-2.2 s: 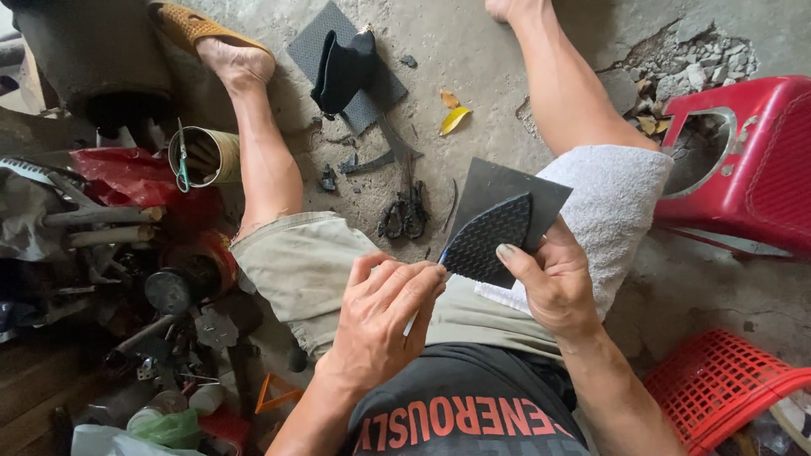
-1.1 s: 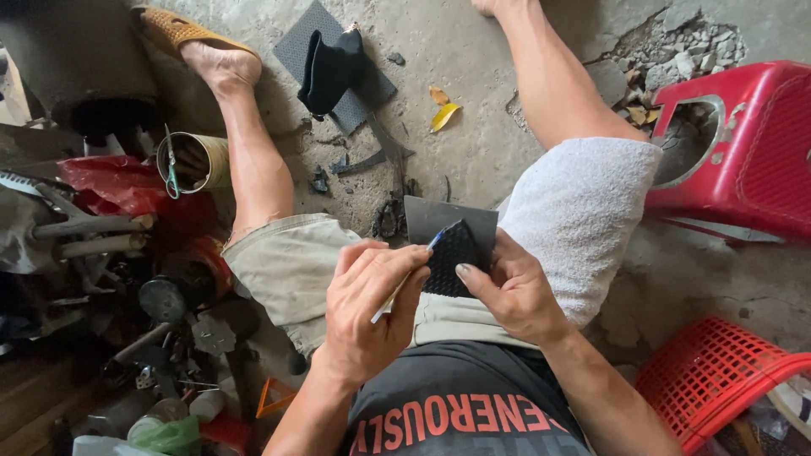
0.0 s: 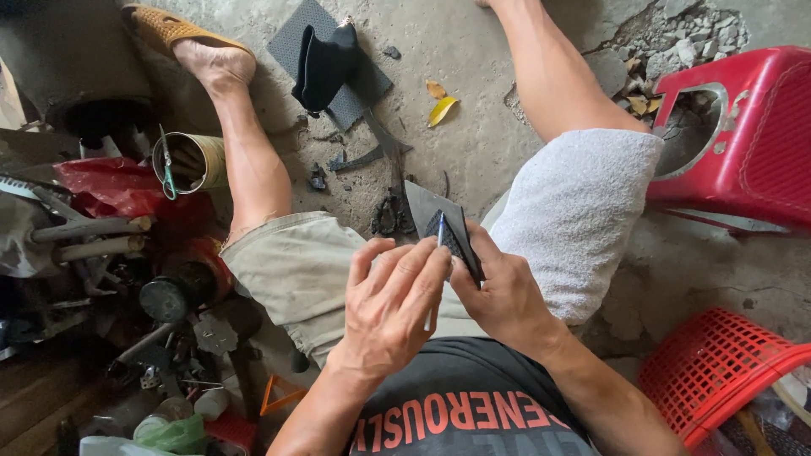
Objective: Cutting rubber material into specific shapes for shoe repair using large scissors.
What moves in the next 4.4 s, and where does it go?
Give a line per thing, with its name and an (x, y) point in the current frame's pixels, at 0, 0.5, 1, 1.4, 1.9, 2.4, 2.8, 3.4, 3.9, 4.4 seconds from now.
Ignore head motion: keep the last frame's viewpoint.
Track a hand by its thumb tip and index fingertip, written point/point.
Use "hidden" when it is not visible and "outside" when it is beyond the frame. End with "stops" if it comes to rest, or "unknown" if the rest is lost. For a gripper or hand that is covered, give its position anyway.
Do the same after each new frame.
smooth black rubber sheet: (441, 225) (440, 226) (437, 232) (466, 212) (475, 199) (475, 199) (475, 198) (470, 200) stops
textured pointed rubber sole piece: (447, 243) (438, 236) (441, 240) (452, 227) (458, 215) stops
thin blue-tipped pen: (437, 253) (444, 264) (419, 276) (409, 272) (467, 261) (464, 260) (454, 264) (435, 274) (424, 274) (431, 277)
left hand: (439, 272)/(445, 251) (449, 273)/(461, 261) (434, 259)/(443, 255) (424, 266)/(426, 256) (459, 277)/(472, 266) (454, 275)/(470, 260) (446, 273)/(457, 263) (430, 277)/(437, 271) (418, 277)/(422, 278) (426, 278)/(430, 278)
right hand: (456, 263)/(455, 222) (451, 261)/(451, 224) (453, 263)/(452, 227) (456, 240)/(456, 224) (477, 224)/(487, 228) (471, 224)/(483, 232) (472, 227)/(472, 222) (457, 226)/(458, 216) (458, 227)/(461, 213) (462, 232)/(464, 216)

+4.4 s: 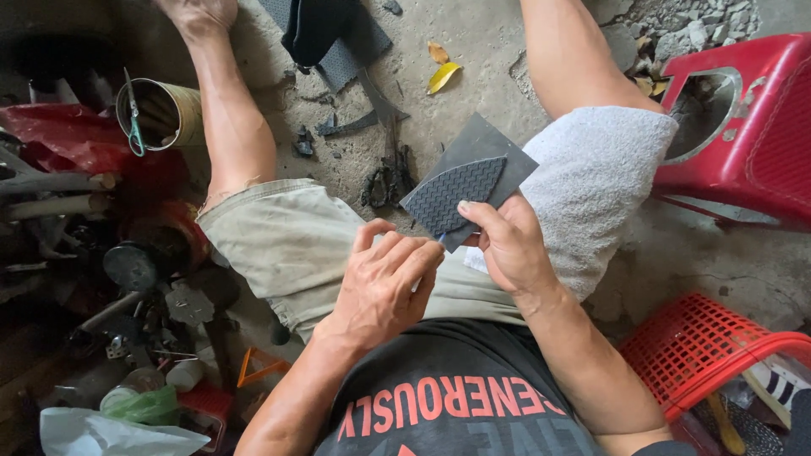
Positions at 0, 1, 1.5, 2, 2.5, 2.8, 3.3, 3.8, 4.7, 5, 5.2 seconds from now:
smooth black rubber sheet: (470, 179) (433, 209) (469, 156) (445, 124) (468, 82) (491, 93) (536, 139) (539, 167) (533, 140) (521, 148) (522, 144)
textured pointed rubber sole piece: (454, 194) (438, 224) (464, 168) (448, 131) (426, 107) (413, 94) stops
thin blue-tipped pen: (433, 253) (407, 237) (349, 149) (342, 92) (357, 81) stops
large scissors with black wrapped handles: (387, 171) (387, 171) (387, 171) (387, 171) (398, 173) (398, 171) (376, 215) (389, 262) (428, 228) (433, 230) (439, 228)
left hand: (433, 254)/(438, 254) (430, 226)/(432, 223) (354, 150)/(358, 157) (344, 81)/(349, 90) (402, 199)/(384, 195) (404, 196)/(386, 197) (392, 254)/(378, 253) (389, 295)/(398, 259) (417, 276)/(421, 228) (420, 278)/(418, 228) (426, 280)/(413, 225)
right hand: (464, 208)/(466, 191) (448, 236)/(454, 206) (476, 164)/(482, 149) (451, 124)/(469, 119) (481, 84)/(487, 70) (515, 97)/(516, 78) (528, 145)/(550, 121) (522, 191)/(550, 133) (498, 167)/(509, 138) stops

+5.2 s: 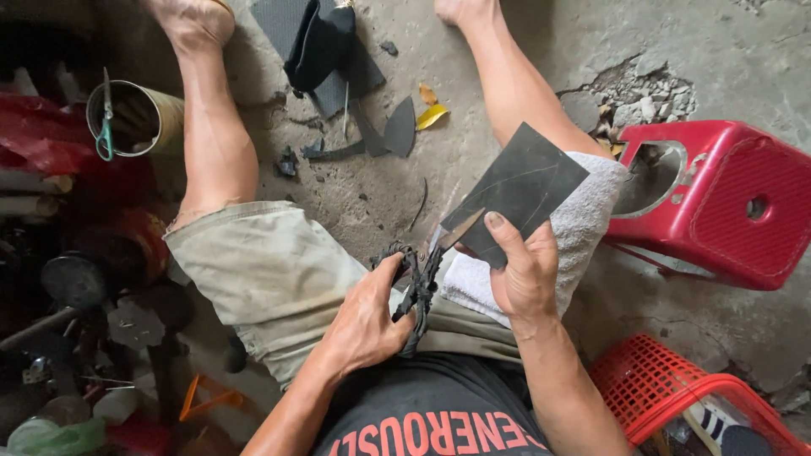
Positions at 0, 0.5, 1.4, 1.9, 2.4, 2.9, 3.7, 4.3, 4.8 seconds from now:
smooth black rubber sheet: (514, 193) (515, 193) (503, 198) (509, 195) (503, 199) (501, 202) (493, 209) (483, 216) (472, 221)
left hand: (411, 313)/(400, 256) (413, 317)/(406, 260) (413, 314)/(405, 256) (409, 315)/(404, 259) (404, 314)/(405, 278) (402, 315)/(393, 308) (402, 320)/(401, 298) (402, 318)/(404, 291) (402, 318)/(404, 280)
right hand: (489, 215)/(500, 186) (498, 213)/(503, 206) (494, 214)/(490, 204) (493, 222)/(520, 257) (484, 221)/(491, 211) (484, 222)/(491, 193) (485, 217)/(488, 206) (475, 227)/(476, 212) (463, 234)/(460, 224)

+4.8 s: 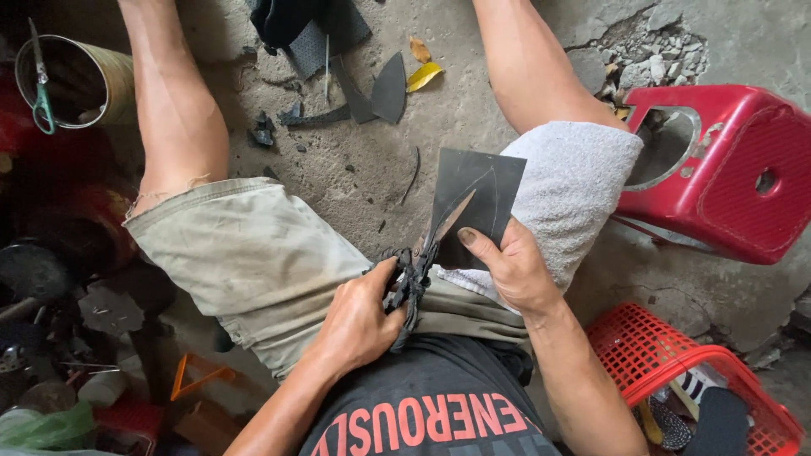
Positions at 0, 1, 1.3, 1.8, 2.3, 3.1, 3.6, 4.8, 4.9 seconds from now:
smooth black rubber sheet: (475, 206) (471, 217) (473, 215) (459, 226) (457, 227) (448, 240) (449, 239) (439, 276) (438, 269)
large scissors with black wrapped handles: (422, 261) (423, 262) (427, 260) (425, 264) (424, 269) (422, 270) (421, 270) (375, 208) (369, 212)
left hand: (399, 308)/(400, 266) (400, 308)/(401, 273) (403, 311)/(399, 295) (403, 311)/(403, 275) (400, 313)/(401, 282) (405, 309)/(403, 272) (404, 308)/(402, 284) (408, 250)/(397, 228) (403, 244)/(393, 222)
right hand: (465, 220)/(462, 209) (459, 209)/(456, 206) (465, 207)/(461, 206) (453, 225)/(446, 219) (449, 227)/(443, 220) (437, 245)/(430, 242) (438, 243)/(433, 241) (437, 277)/(419, 254) (447, 264)/(431, 226)

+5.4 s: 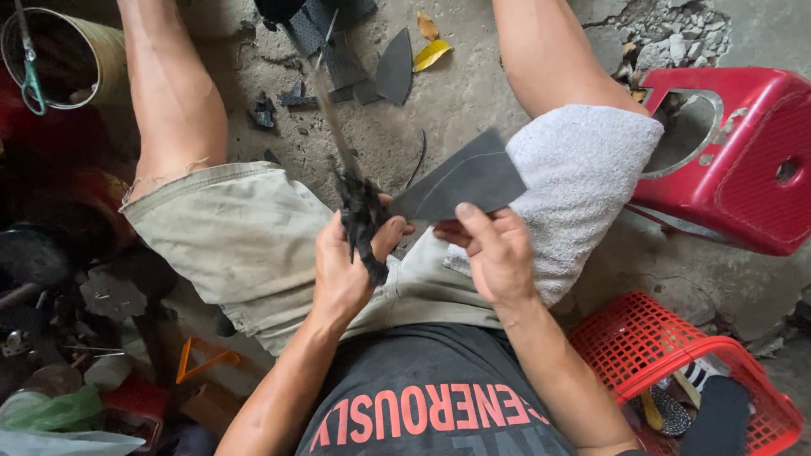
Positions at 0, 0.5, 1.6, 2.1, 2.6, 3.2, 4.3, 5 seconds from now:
smooth black rubber sheet: (463, 181) (506, 168) (498, 178) (501, 180) (513, 187) (505, 194) (501, 207) (497, 214)
large scissors with black wrapped handles: (352, 187) (404, 234) (426, 248) (428, 249) (431, 254) (432, 257) stops
left hand: (400, 224)/(392, 206) (395, 290)/(395, 249) (411, 299)/(403, 245) (405, 302)/(401, 241) (405, 302)/(408, 263) (409, 311)/(408, 255) (412, 308)/(413, 262) (412, 304)/(412, 254)
right hand: (464, 213)/(461, 204) (483, 194)/(489, 179) (480, 210)/(486, 188) (483, 210)/(487, 183) (487, 212)/(491, 187) (482, 218)/(488, 193) (478, 217)/(484, 197) (467, 229)/(471, 214)

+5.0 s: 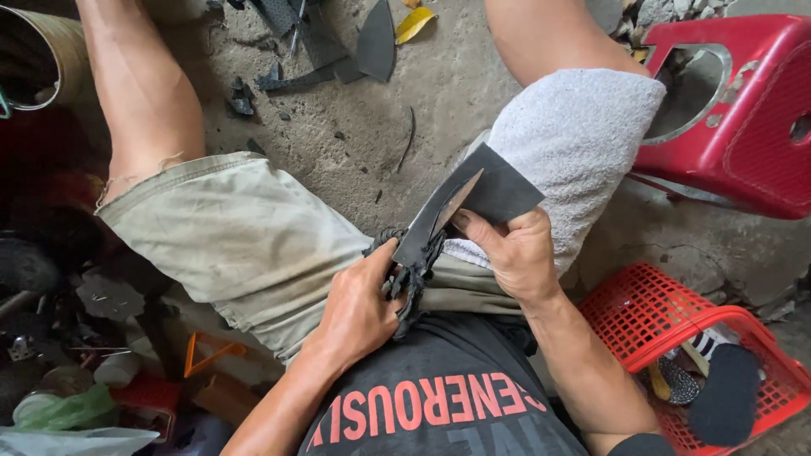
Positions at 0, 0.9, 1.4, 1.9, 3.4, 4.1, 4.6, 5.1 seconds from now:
smooth black rubber sheet: (484, 194) (470, 175) (442, 143) (452, 164) (462, 182) (457, 201) (452, 215) (453, 214)
large scissors with black wrapped handles: (424, 244) (422, 231) (401, 215) (405, 222) (415, 230) (418, 239) stops
left hand: (403, 291)/(400, 239) (405, 278)/(396, 241) (386, 270)/(371, 245) (395, 263)/(381, 218) (398, 282)/(399, 239) (391, 292)/(398, 243) (406, 293)/(401, 245) (404, 287)/(403, 256)
right hand: (453, 211)/(456, 195) (472, 193)/(498, 159) (425, 201)/(421, 191) (463, 241)/(508, 188) (451, 190)/(454, 169) (450, 198)/(449, 179) (446, 210)/(448, 198) (448, 211)/(450, 199)

